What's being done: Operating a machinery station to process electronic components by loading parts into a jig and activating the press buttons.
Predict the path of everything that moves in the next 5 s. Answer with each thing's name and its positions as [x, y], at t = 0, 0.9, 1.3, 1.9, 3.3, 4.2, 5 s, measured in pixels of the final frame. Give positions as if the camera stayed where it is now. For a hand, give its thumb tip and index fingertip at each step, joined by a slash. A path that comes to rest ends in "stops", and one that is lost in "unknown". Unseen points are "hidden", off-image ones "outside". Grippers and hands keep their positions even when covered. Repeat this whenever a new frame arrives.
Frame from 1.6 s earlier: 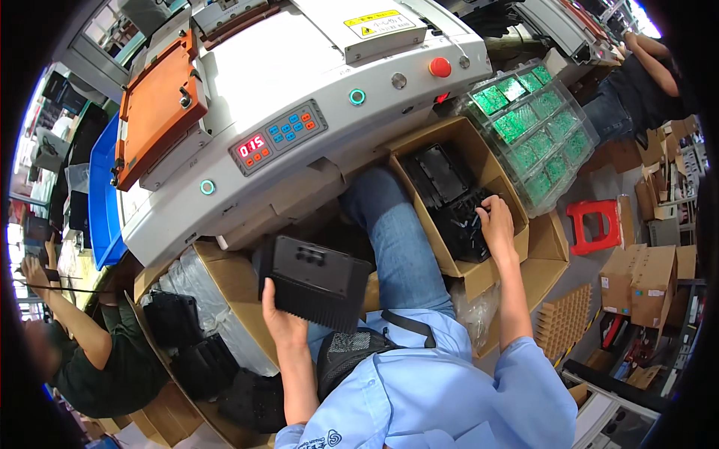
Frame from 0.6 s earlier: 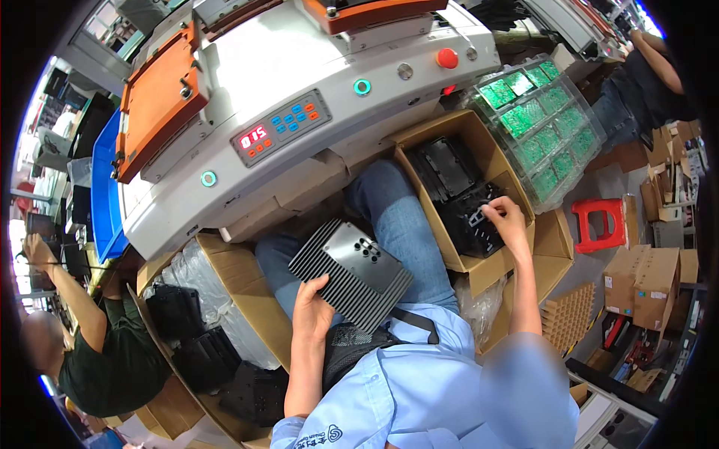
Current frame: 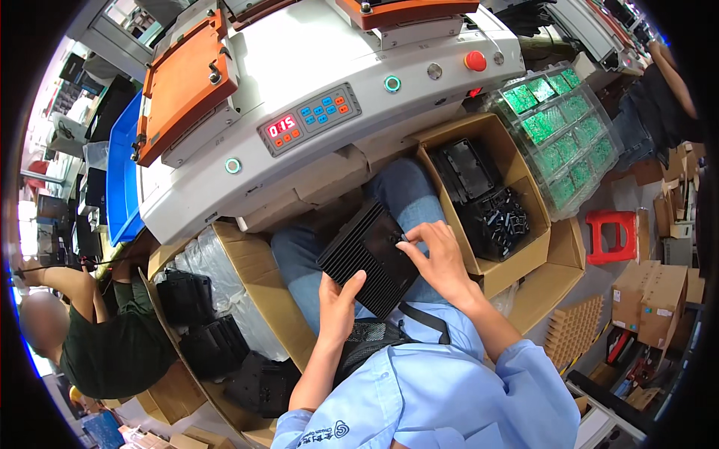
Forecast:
black ribbed plastic housing: [372, 258] [358, 262] [360, 260] [356, 254] [300, 195] [170, 80] [176, 78]
small metal bracket: [399, 239] [385, 245] [387, 237] hidden hidden hidden hidden
small black cover plate: [466, 169] [462, 167] [474, 165] [371, 227] hidden hidden hidden
left hand: [360, 273]/[350, 252] [343, 270]/[340, 251] [345, 264]/[341, 245] [341, 260]/[340, 239] [260, 272]/[291, 279] [248, 268]/[258, 263] [250, 270]/[259, 262]
right hand: [405, 247]/[414, 240] [471, 173]/[485, 156] [474, 171]/[474, 157] [370, 280]/[366, 238] [390, 142]/[370, 143] [231, 25]/[249, 33] [228, 25]/[237, 3]

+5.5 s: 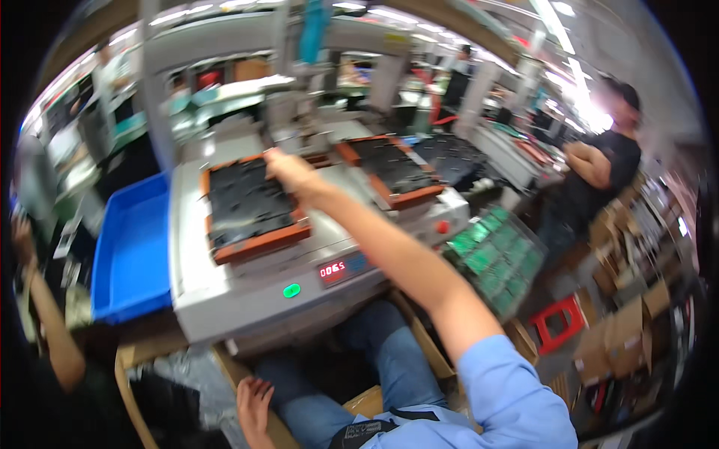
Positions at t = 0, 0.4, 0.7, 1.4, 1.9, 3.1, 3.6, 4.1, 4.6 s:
right hand: [261, 174]/[263, 172] [259, 170]/[262, 165] [258, 163]/[263, 160] [260, 158]/[269, 148] [262, 159]/[266, 145] [289, 221]/[298, 211] [291, 223]/[291, 216] stops

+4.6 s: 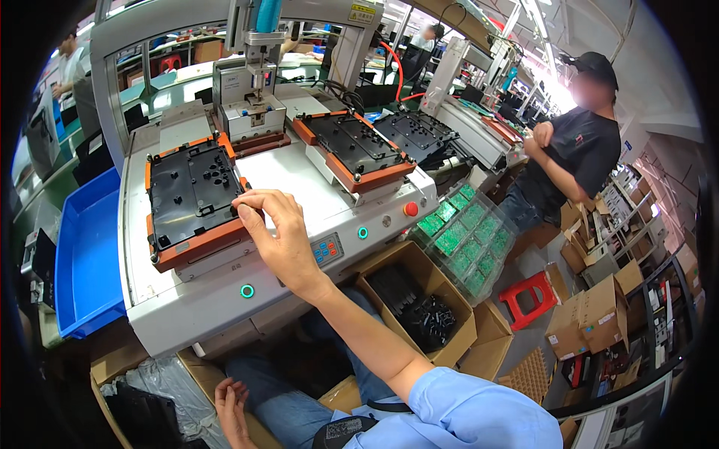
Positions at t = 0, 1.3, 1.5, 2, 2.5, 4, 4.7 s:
right hand: [244, 214]/[241, 207] [230, 309]/[244, 264] [229, 323]/[240, 281] [241, 326]/[241, 299] [244, 322]/[241, 302] [246, 333]/[239, 305] [393, 140]/[393, 144]

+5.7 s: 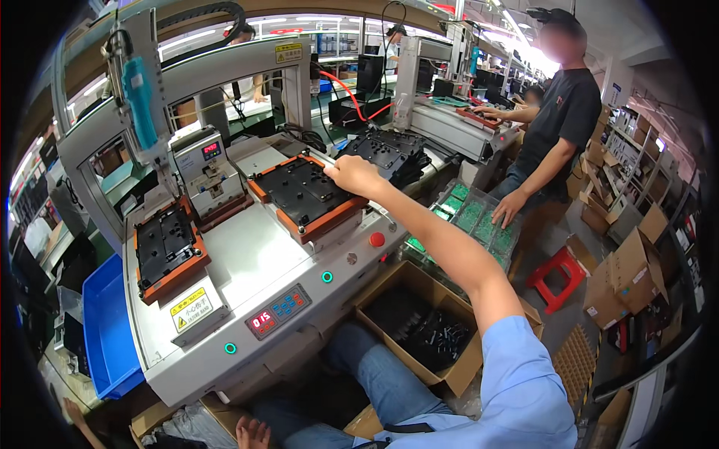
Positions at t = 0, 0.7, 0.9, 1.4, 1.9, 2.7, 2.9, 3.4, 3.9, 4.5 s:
black ribbed plastic housing: [306, 189] [298, 186] [300, 176] [305, 177] [415, 120] [379, 153] stops
left hand: [241, 429]/[242, 417] [242, 429]/[243, 417] [243, 429]/[244, 418] [244, 430]/[244, 418] [238, 433]/[237, 418] [235, 440]/[233, 424] [234, 436]/[232, 420] stops
right hand: [326, 172]/[338, 174] [324, 164]/[335, 163] [311, 151]/[327, 140] [335, 160]/[337, 162] [440, 122]/[440, 129] [428, 200]/[422, 199] [366, 362]/[360, 361] [345, 424]/[345, 421] stops

